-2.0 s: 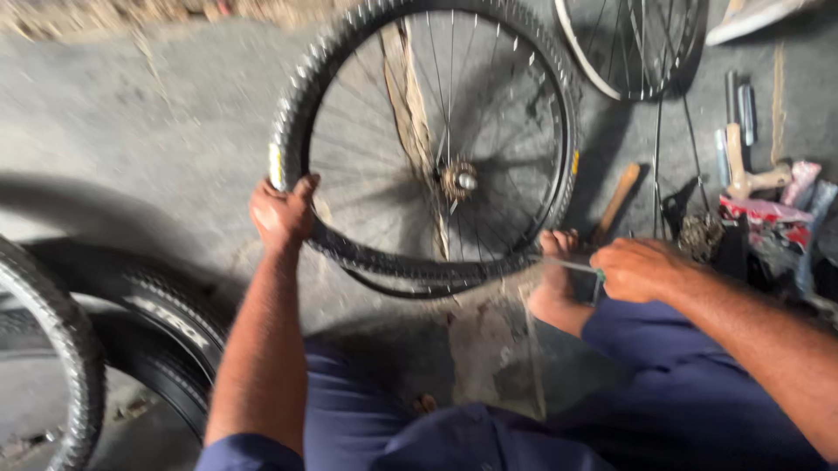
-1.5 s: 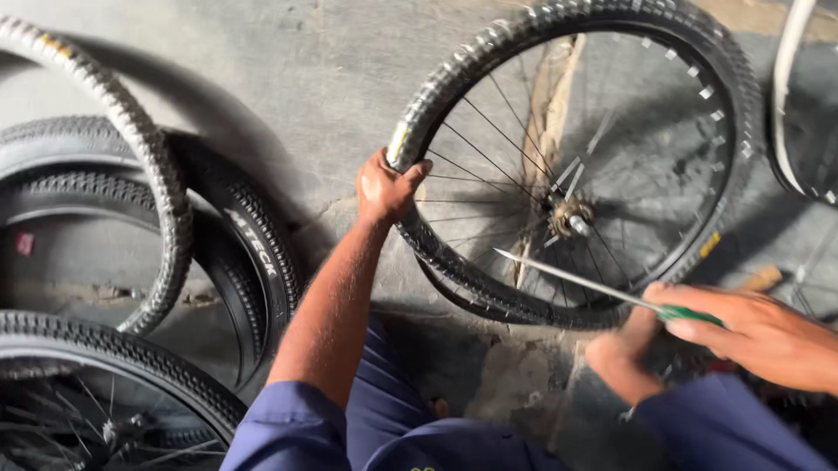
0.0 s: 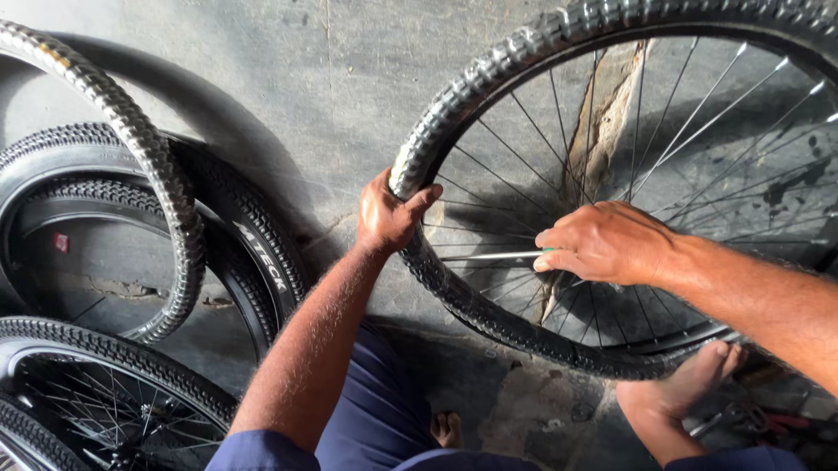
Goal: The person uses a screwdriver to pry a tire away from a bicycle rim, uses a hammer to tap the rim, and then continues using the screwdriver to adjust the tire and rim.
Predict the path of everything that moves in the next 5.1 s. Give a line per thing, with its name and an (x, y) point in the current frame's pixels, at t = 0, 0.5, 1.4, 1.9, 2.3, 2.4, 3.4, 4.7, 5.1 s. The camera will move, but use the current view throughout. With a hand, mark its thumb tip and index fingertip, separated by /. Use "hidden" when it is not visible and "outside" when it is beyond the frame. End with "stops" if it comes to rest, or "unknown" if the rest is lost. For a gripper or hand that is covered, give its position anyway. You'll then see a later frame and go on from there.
bicycle wheel with knobby tire: (615, 222) (605, 238) (603, 239) (611, 244) (591, 234) (594, 226) (594, 209) (591, 235) (591, 237)
green-handled screwdriver: (533, 254) (516, 321) (394, 350) (408, 355) (459, 331) (483, 317) (501, 247) (513, 217) (515, 212)
left hand: (438, 189)/(415, 180) (440, 191)/(418, 179) (436, 220)/(414, 231) (437, 220)/(417, 223) (423, 213)/(404, 213) (421, 212)/(403, 212) (430, 208)/(408, 208) stops
right hand: (544, 257)/(559, 250) (504, 339)/(488, 329) (375, 355)/(374, 367) (385, 357)/(387, 365) (449, 358)/(466, 336) (471, 345)/(483, 325) (532, 284)/(520, 251) (512, 226)/(534, 197) (506, 226)/(547, 192)

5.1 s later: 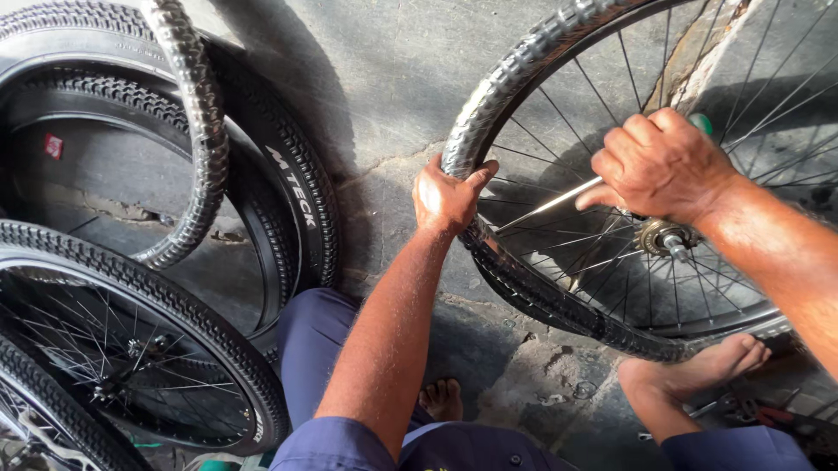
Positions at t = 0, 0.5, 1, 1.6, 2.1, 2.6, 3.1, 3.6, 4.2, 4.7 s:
bicycle wheel with knobby tire: (657, 220) (655, 209) (651, 199) (645, 205) (664, 213) (658, 220) (643, 210) (648, 199) (660, 202) (661, 195)
green-handled screwdriver: (589, 184) (572, 201) (576, 225) (504, 338) (424, 326) (423, 319) (531, 271) (540, 238) (521, 162) (550, 170)
left hand: (497, 169)/(460, 165) (495, 171)/(460, 163) (487, 172)/(451, 169) (488, 178)/(452, 176) (484, 187)/(467, 187) (480, 190)/(453, 196) (470, 171)/(441, 181) (468, 167)/(444, 174) stops
right hand: (576, 198)/(629, 168) (553, 221)/(597, 193) (607, 209)/(606, 203) (502, 364)/(498, 358) (398, 333)/(401, 340) (394, 319)/(402, 321) (551, 300)/(551, 285) (574, 263)/(570, 250) (563, 165)/(571, 164) (601, 185)/(572, 152)

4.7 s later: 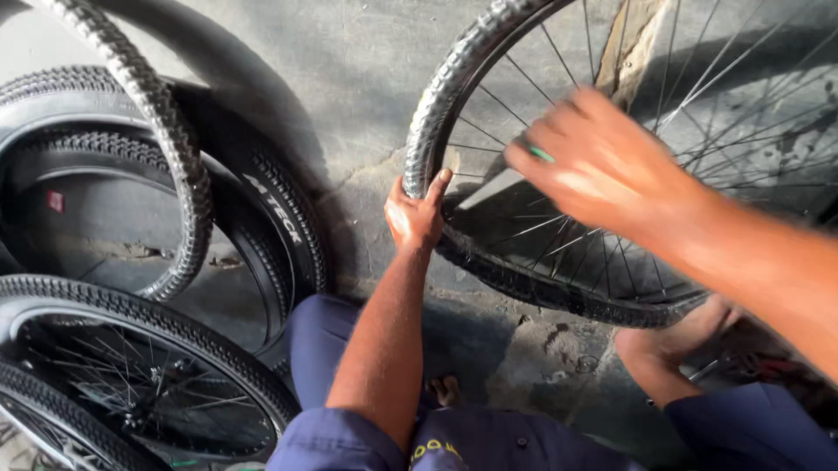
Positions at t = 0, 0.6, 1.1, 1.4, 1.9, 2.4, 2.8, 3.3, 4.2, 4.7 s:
green-handled screwdriver: (513, 175) (546, 205) (608, 185) (598, 172) (541, 185) (535, 183) (533, 177) (487, 169) (544, 179) (525, 188)
right hand: (562, 183)/(531, 156) (585, 204)/(566, 182) (641, 152)/(645, 158) (656, 159)/(617, 150) (545, 194)/(568, 166) (526, 205)/(550, 157) (506, 215)/(520, 207) (479, 208)/(490, 213) (512, 212)/(530, 215) (730, 263)/(712, 255)

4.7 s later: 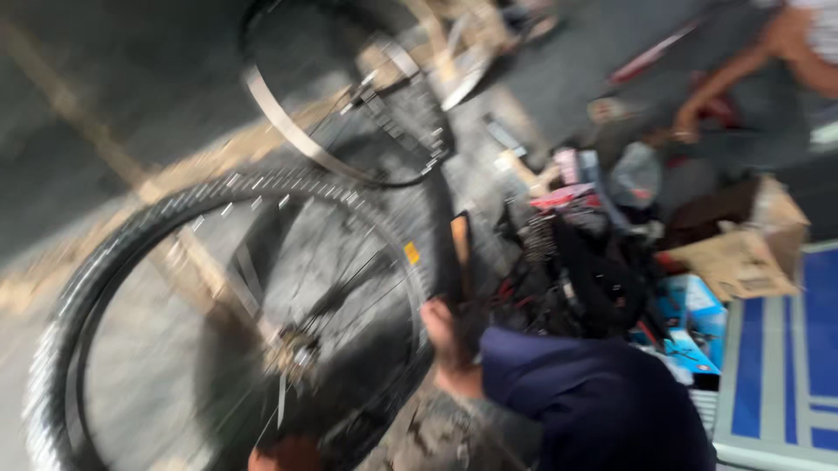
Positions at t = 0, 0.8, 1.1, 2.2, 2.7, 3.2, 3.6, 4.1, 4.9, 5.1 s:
bicycle wheel with knobby tire: (297, 351) (316, 344) (288, 361) (278, 371) (279, 368) (274, 367) (283, 359) stops
green-handled screwdriver: (247, 421) (252, 443) (255, 423) (234, 440) (192, 465) (282, 393) (345, 362) (322, 378) (286, 426) (288, 426)
right hand: (396, 316)/(388, 321) (278, 466)/(287, 463) outside/(261, 469) outside outside (259, 462)/(264, 453) (296, 444)/(303, 424) (286, 438)/(291, 440) outside outside/(258, 470)

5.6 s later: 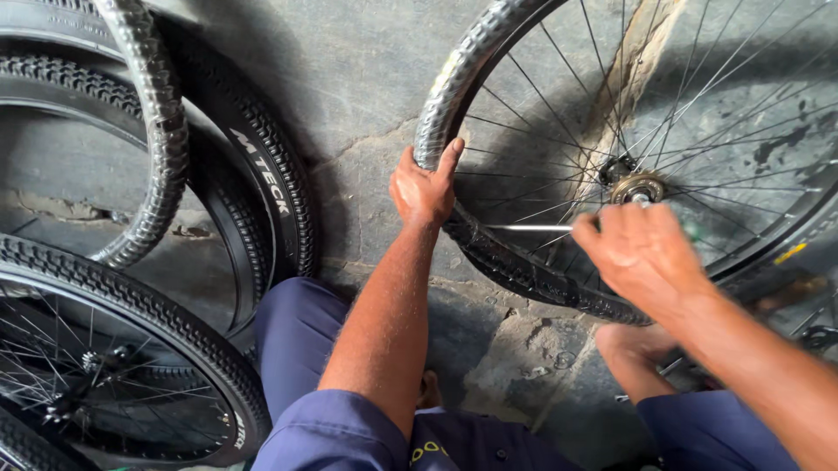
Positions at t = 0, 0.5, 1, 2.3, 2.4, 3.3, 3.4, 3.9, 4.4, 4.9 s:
bicycle wheel with knobby tire: (628, 175) (630, 175) (627, 172) (627, 180) (628, 183) (627, 183) (629, 181) (610, 180) (595, 174) (641, 224)
green-handled screwdriver: (576, 229) (571, 183) (569, 177) (539, 127) (531, 138) (563, 159) (573, 172) (541, 166) (536, 163) (551, 201)
left hand: (459, 143)/(427, 160) (465, 141)/(434, 156) (468, 141)/(437, 152) (466, 143)/(435, 160) (466, 144)/(434, 162) (467, 143)/(436, 159) (468, 142)/(434, 158) (452, 147)/(405, 153) (457, 148)/(407, 153) (477, 184)/(440, 186)
right hand: (605, 236)/(596, 221) (574, 190)/(597, 174) (554, 197)/(571, 145) (482, 155)/(504, 114) (488, 175)/(512, 164) (487, 202)/(492, 220) (489, 206)/(493, 225) (476, 198)/(480, 219) (470, 205)/(469, 210) outside

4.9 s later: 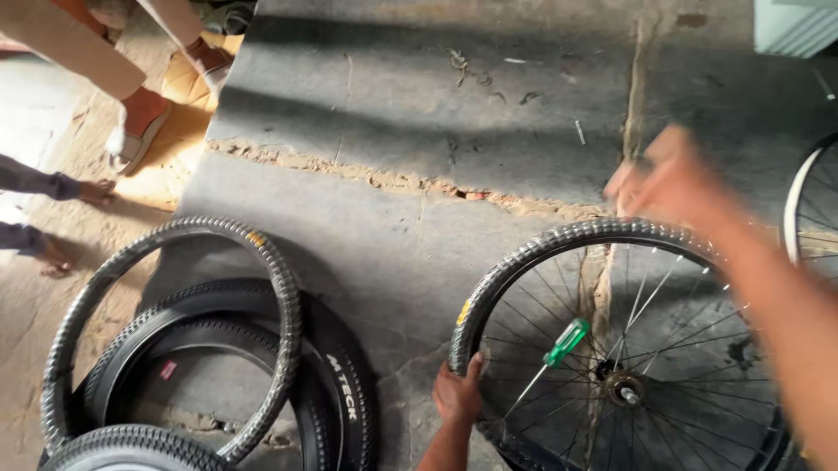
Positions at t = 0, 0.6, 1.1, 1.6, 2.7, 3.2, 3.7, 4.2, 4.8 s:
bicycle wheel with knobby tire: (618, 377) (583, 342) (582, 350) (577, 359) (583, 350) (578, 351) (569, 345) stops
green-handled screwdriver: (543, 368) (514, 346) (532, 393) outside outside outside outside (576, 440) (585, 457)
left hand: (481, 357)/(457, 368) (449, 334)/(428, 350) (452, 349)/(418, 360) (457, 359)/(435, 369) (452, 351)/(438, 367) (445, 335)/(422, 351) (446, 334)/(428, 345) stops
right hand: (617, 194)/(651, 147) (533, 347)/(508, 321) (522, 374)/(532, 379) outside outside outside outside/(572, 470) (569, 429)/(589, 422) (558, 442)/(539, 421)

